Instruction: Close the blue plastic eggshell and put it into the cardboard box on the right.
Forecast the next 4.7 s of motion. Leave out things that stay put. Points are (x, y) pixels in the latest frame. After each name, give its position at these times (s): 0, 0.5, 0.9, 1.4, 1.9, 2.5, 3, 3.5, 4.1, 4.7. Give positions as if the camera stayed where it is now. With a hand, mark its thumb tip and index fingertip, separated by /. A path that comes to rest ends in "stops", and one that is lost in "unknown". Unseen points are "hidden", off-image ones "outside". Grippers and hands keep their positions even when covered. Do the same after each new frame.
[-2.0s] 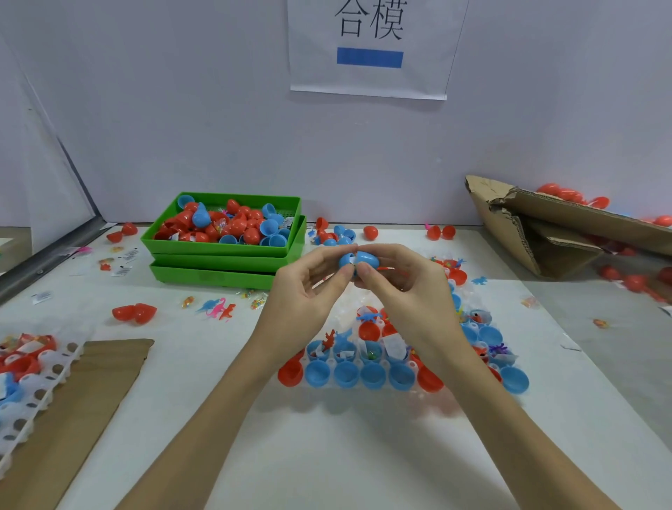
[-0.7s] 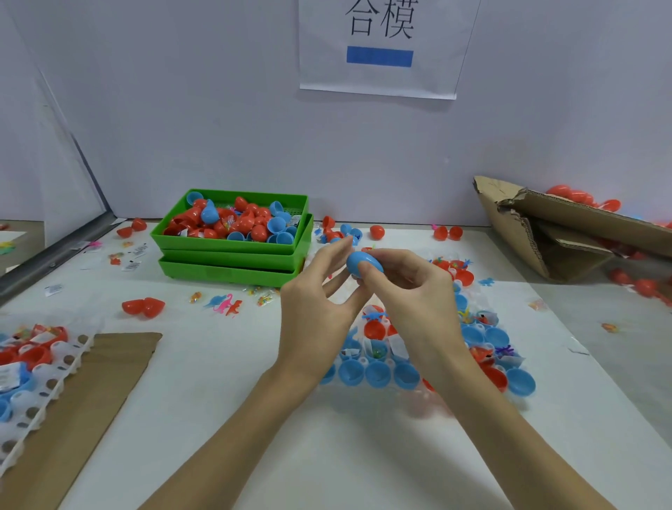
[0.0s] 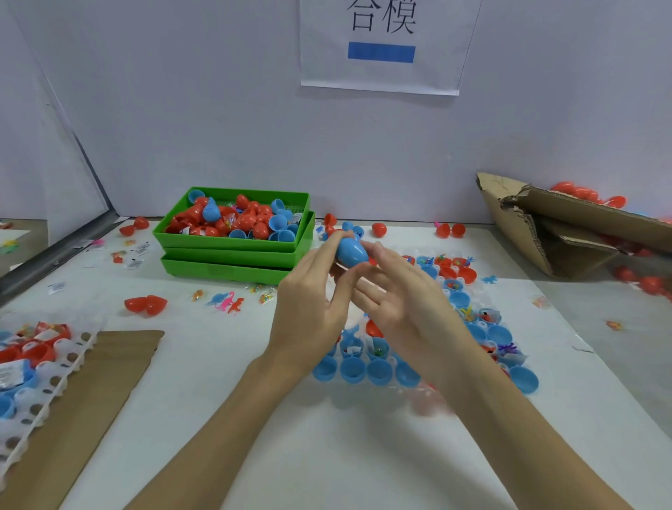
blue plastic eggshell: (352, 252) (358, 250) (360, 250) (361, 249) (364, 249) (361, 260) (358, 262) (363, 257) (405, 221) hidden
left hand: (359, 264)/(343, 231) (361, 262)/(362, 233) (365, 262)/(369, 233) (368, 262)/(364, 234) (374, 258)/(369, 232) (353, 251)/(365, 253) (348, 253)/(376, 265) (351, 250)/(394, 256) (332, 234)/(372, 261) (303, 228)/(335, 251)
right hand: (368, 248)/(349, 244) (373, 245)/(338, 247) (373, 248)/(341, 249) (375, 245)/(346, 238) (389, 238)/(347, 240) (350, 277)/(368, 238) (353, 279)/(364, 236) (359, 266)/(363, 230) (405, 222)/(402, 207) (488, 200)/(466, 198)

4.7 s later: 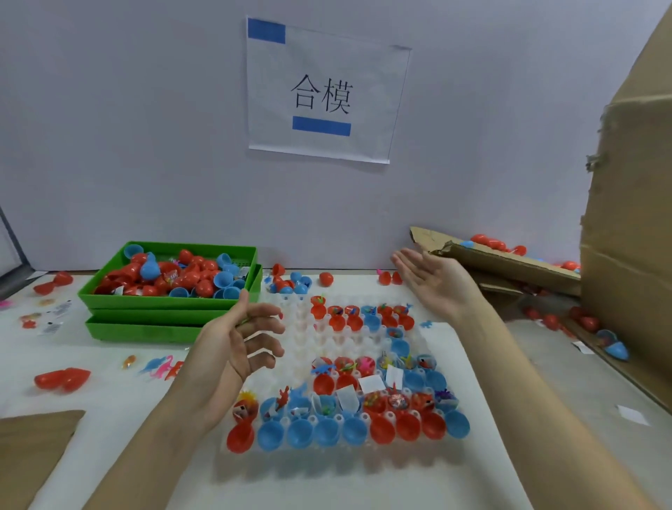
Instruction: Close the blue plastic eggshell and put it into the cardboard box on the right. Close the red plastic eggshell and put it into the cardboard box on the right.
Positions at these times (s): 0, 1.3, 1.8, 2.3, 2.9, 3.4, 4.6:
red plastic eggshell: (323, 378) (319, 354) (324, 341) (328, 344) (322, 323) stops
small blue toy figure: (321, 368) (326, 344) (344, 325) (339, 339) (335, 319) hidden hidden
left hand: (248, 291)/(281, 312) (333, 366)/(317, 355) (332, 358)/(322, 340) (334, 357)/(326, 340) (323, 335)/(304, 305) (322, 334)/(322, 296) (315, 334)/(316, 326)
right hand: (418, 256)/(400, 254) (340, 335)/(333, 316) (356, 321)/(347, 314) (338, 333)/(341, 321) (338, 335)/(333, 310) (326, 341)/(322, 306) (327, 335)/(350, 318)

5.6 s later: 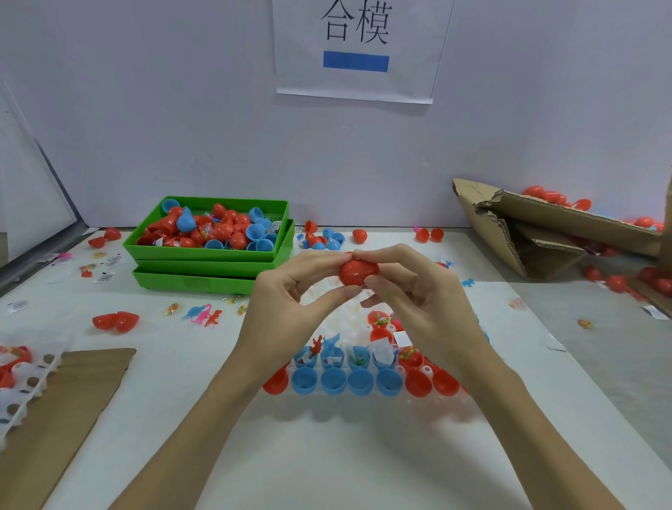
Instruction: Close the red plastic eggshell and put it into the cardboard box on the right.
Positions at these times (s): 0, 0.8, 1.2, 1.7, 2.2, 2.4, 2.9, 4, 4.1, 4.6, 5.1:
left hand: (356, 288)/(355, 251) (353, 282)/(362, 246) (371, 280)/(361, 251) (363, 281)/(364, 250) (350, 271)/(354, 273) (341, 267)/(370, 274) (346, 260)/(387, 281) (342, 258)/(380, 276) (346, 271)/(378, 272) (347, 280)/(364, 267) (350, 278)/(366, 274)
right hand: (371, 279)/(360, 258) (379, 259)/(339, 259) (372, 263)/(333, 267) (376, 264)/(340, 263) (339, 300)/(352, 249) (334, 301)/(352, 243) (340, 293)/(354, 272) (343, 296)/(357, 254) (344, 297)/(359, 248) (347, 296)/(357, 237) (361, 295)/(357, 257)

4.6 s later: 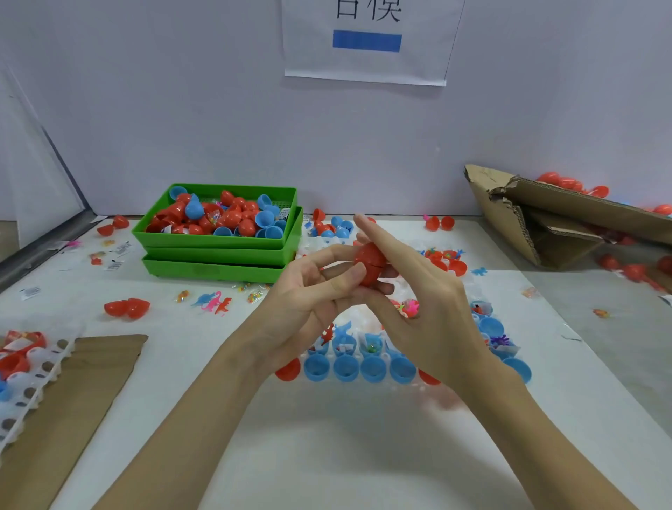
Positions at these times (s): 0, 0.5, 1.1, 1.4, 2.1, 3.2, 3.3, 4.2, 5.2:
red plastic eggshell: (369, 264) (373, 267) (370, 263) (372, 261) (368, 261) (364, 250) stops
left hand: (361, 266)/(378, 253) (364, 264)/(379, 260) (361, 268)/(365, 252) (360, 262)/(373, 255) (362, 253)/(396, 261) (370, 264)/(358, 232) (369, 263)/(360, 229) (365, 264)/(362, 223) (369, 270)/(356, 227)
right hand: (361, 282)/(371, 221) (374, 282)/(370, 243) (384, 263)/(375, 235) (383, 259)/(387, 227) (372, 278)/(379, 232) (391, 249)/(374, 232) (388, 251)/(376, 231) (378, 259)/(376, 234) (376, 260)/(375, 236)

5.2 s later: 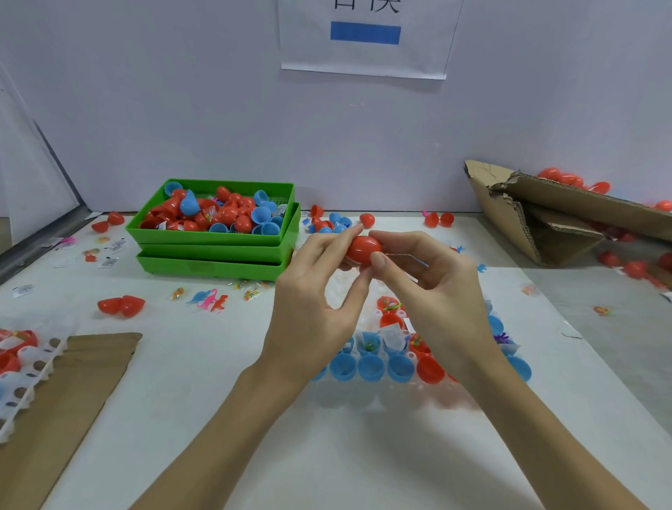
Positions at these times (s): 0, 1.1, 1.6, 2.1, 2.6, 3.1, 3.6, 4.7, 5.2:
red plastic eggshell: (363, 250) (371, 261) (360, 257) (368, 250) (371, 255) (371, 260) (381, 248) hidden (228, 186)
left hand: (366, 267)/(353, 223) (362, 272)/(367, 236) (373, 276)/(360, 225) (363, 265)/(363, 225) (366, 269)/(361, 229) (366, 273)/(362, 237) (349, 251)/(356, 234) (249, 176)/(236, 178) (332, 300)/(294, 324)
right hand: (374, 257)/(372, 233) (379, 252)/(353, 247) (376, 252)/(350, 249) (386, 244)/(373, 239) (391, 248)/(376, 238) (385, 254)/(375, 243) (409, 233)/(375, 249) (443, 220)/(427, 262) (414, 237)/(441, 282)

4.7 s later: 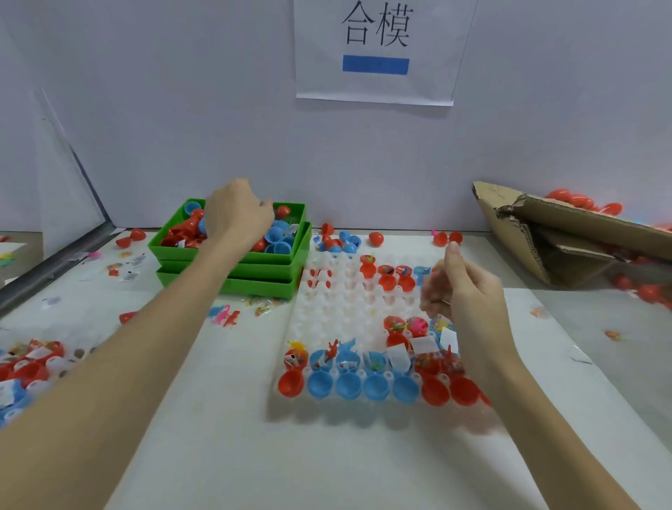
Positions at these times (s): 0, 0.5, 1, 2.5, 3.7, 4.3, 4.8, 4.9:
red plastic eggshell with yellow toy: (293, 373) (293, 373) (296, 373) (353, 290) (346, 304) (352, 294) stops
left hand: (264, 199)/(252, 200) (339, 320)/(303, 342) (304, 386)/(296, 384) (350, 295)/(347, 273) (345, 299)/(345, 290) (351, 308)/(355, 277) (353, 314)/(345, 287) (355, 314)/(341, 287)
right hand: (448, 244)/(432, 285) (420, 260)/(445, 305) (413, 269)/(451, 306) (362, 309)/(367, 296) (355, 313)/(357, 291) (360, 302)/(362, 281) (356, 305)/(353, 281) (358, 303)/(355, 279)

